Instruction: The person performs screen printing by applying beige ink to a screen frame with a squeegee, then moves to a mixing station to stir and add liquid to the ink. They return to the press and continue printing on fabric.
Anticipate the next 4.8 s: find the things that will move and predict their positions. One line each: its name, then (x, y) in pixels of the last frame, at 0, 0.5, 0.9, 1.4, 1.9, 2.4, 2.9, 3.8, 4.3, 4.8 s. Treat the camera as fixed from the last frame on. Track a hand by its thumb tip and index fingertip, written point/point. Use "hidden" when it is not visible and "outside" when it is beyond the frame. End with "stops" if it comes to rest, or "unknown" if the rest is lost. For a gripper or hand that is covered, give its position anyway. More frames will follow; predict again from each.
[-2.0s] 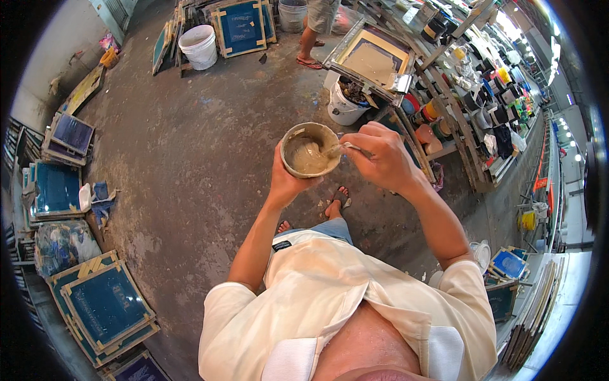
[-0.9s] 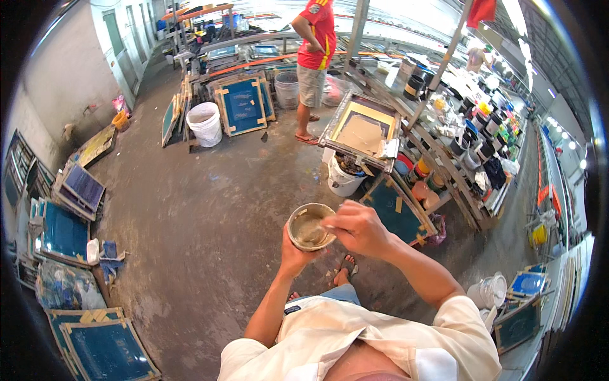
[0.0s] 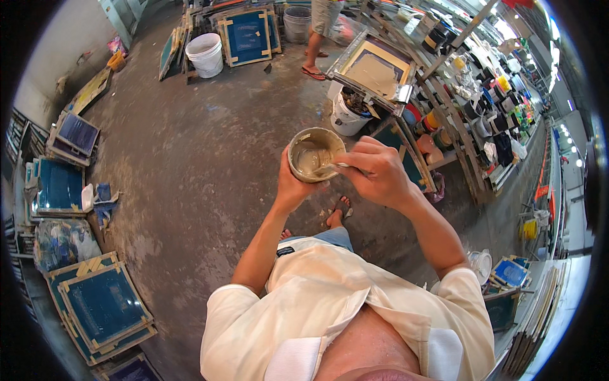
flat stirring spatula with white handle: (331, 169) (334, 166) (338, 165) (331, 163) (328, 160) (334, 146) (326, 155) (324, 165) (318, 152) (317, 142)
right hand: (347, 171)/(337, 161) (347, 169)/(339, 158) (352, 167)/(343, 158) (345, 164)/(336, 154) (342, 160)/(334, 152) (346, 152)/(340, 141) (340, 152)/(338, 140) (332, 166)/(328, 157) (331, 158)/(322, 146) (334, 150)/(326, 141)

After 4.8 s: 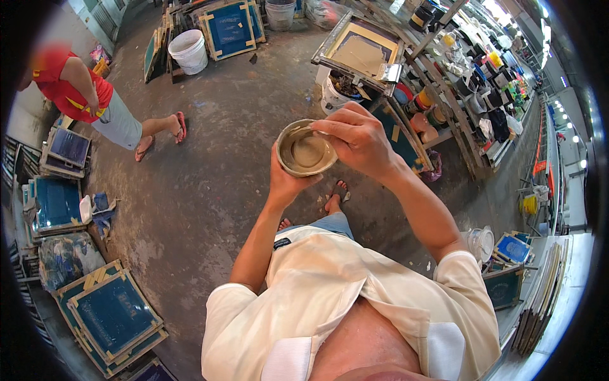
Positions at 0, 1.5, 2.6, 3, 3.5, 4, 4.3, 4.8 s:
flat stirring spatula with white handle: (306, 130) (336, 146) (321, 127) (311, 142) (322, 133) (323, 156) (330, 146) (315, 132)
right hand: (325, 137)/(316, 127) (344, 148)/(339, 137) (347, 138)/(336, 130) (346, 153)/(333, 145) (350, 142)/(333, 135) (351, 149)/(334, 141) (350, 142)/(334, 134) (346, 138)/(330, 132)

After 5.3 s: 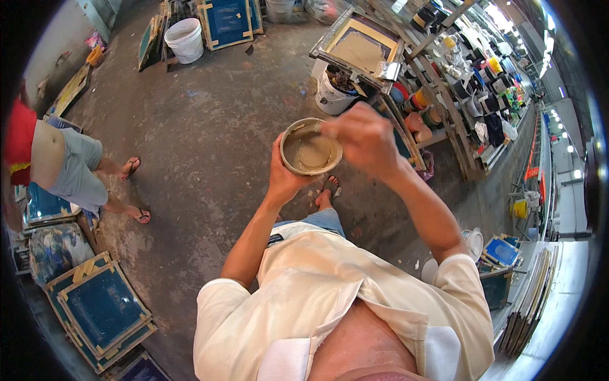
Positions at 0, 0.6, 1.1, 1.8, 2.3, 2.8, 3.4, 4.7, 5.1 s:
round cup of beige ink: (311, 147) (314, 148) (316, 143) (338, 124) (354, 90) (347, 75) (302, 54) (360, 109) (357, 124)
flat stirring spatula with white handle: (312, 129) (313, 135) (337, 116) (364, 98) (369, 82) (374, 44) (315, 70) (384, 120) (384, 133)
clear plastic bottle with yellow label: (449, 42) (449, 42) (449, 42) (449, 42) (449, 42) (449, 42) (449, 42) (409, 83) (397, 99)
left hand: (322, 174)/(291, 130) (324, 177)/(295, 130) (326, 173)/(298, 126) (346, 149)/(324, 103) (370, 111)/(340, 80) (360, 93)/(339, 67) (318, 75)/(304, 55) (376, 133)/(342, 99) (376, 148)/(339, 114)
right hand: (338, 144)/(324, 137) (348, 148)/(337, 139) (361, 132)/(350, 122) (384, 112)/(375, 101) (394, 82)/(386, 76) (387, 59)/(385, 51) (432, 61)/(440, 54) (414, 96)/(404, 70) (403, 98)/(392, 81)

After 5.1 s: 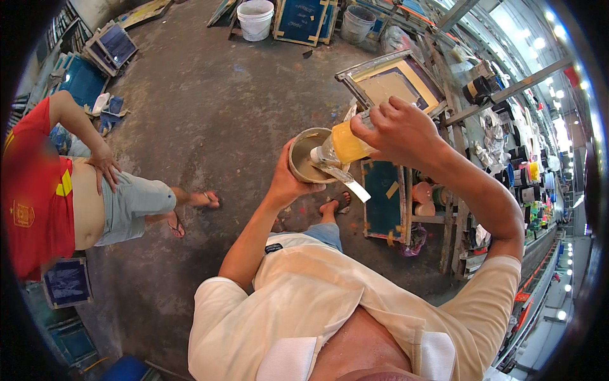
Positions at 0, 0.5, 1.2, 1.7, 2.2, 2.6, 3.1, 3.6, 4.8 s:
round cup of beige ink: (317, 156) (311, 151) (305, 144) (328, 120) (311, 89) (337, 80) (332, 99) (298, 110) (268, 115)
flat stirring spatula with white handle: (344, 178) (337, 172) (338, 175) (337, 150) (318, 111) (345, 106) (335, 94) (296, 82) (271, 80)
clear plastic bottle with yellow label: (350, 140) (347, 126) (367, 139) (454, 138) (488, 130) (493, 119) (493, 119) hidden hidden
left hand: (325, 189)/(304, 137) (319, 184)/(297, 134) (321, 174)/(305, 132) (337, 148)/(329, 117) (329, 109)/(322, 97) (348, 98)/(339, 82) (315, 119)/(336, 88) (274, 132)/(306, 95) (242, 137)/(282, 99)
right hand: (376, 147)/(363, 120) (373, 123)/(366, 104) (375, 166)/(374, 127) (434, 146)/(443, 139) (477, 126)/(485, 137) (467, 127)/(473, 128) (332, 113)/(343, 93) (300, 95)/(303, 85) (275, 94)/(277, 85)

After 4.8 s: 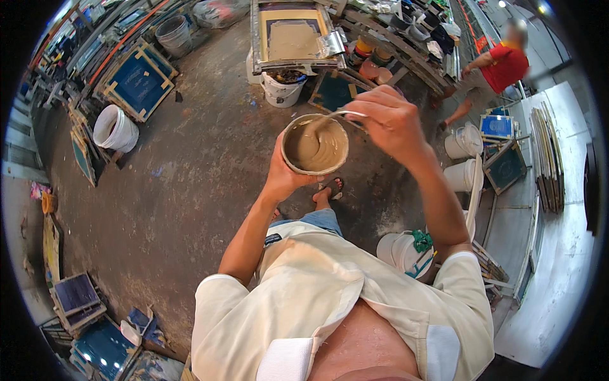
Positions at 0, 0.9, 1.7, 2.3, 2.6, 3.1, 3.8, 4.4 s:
flat stirring spatula with white handle: (330, 117) (335, 151) (353, 128) (333, 121) (336, 145) (325, 146) (341, 142) (317, 143)
left hand: (325, 178)/(300, 125) (328, 176)/(305, 125) (330, 176)/(306, 124) (326, 179)/(306, 126) (327, 165)/(293, 124) (330, 173)/(298, 128) (324, 169)/(295, 126) (324, 173)/(298, 130)
right hand: (350, 122)/(348, 115) (357, 147)/(351, 140) (371, 126)/(364, 120) (359, 127)/(349, 120) (345, 143)/(347, 142) (336, 144)/(334, 139) (352, 146)/(351, 144) (328, 141)/(326, 138)

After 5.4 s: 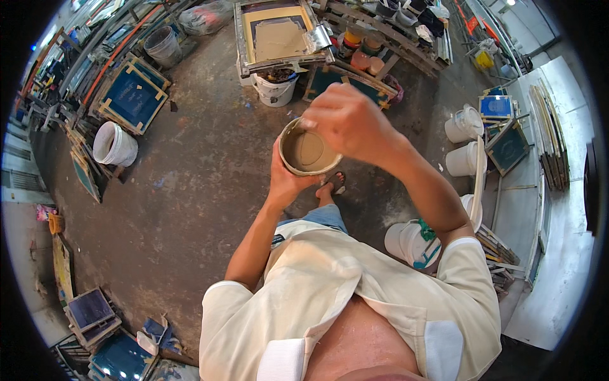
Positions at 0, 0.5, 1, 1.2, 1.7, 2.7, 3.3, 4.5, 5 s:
round cup of beige ink: (309, 147) (298, 143) (298, 142) (299, 142) (302, 149) (284, 138) (289, 139) (280, 134) (281, 107)
flat stirring spatula with white handle: (302, 127) (295, 134) (316, 146) (296, 129) (296, 120) (300, 125) (286, 114) (277, 104) (291, 79)
left hand: (325, 177)/(292, 130) (315, 174)/(285, 131) (316, 174)/(284, 129) (316, 173)/(284, 128) (314, 177)/(289, 131) (304, 164)/(267, 128) (307, 166)/(272, 126) (299, 160)/(262, 121) (298, 128)/(264, 98)
right hand: (316, 130)/(309, 125) (328, 136)/(314, 133) (338, 137)/(324, 133) (325, 134)/(312, 131) (321, 119)/(306, 116) (317, 130)/(317, 126) (300, 115)/(297, 112) (293, 105)/(287, 100) (307, 80)/(303, 76)

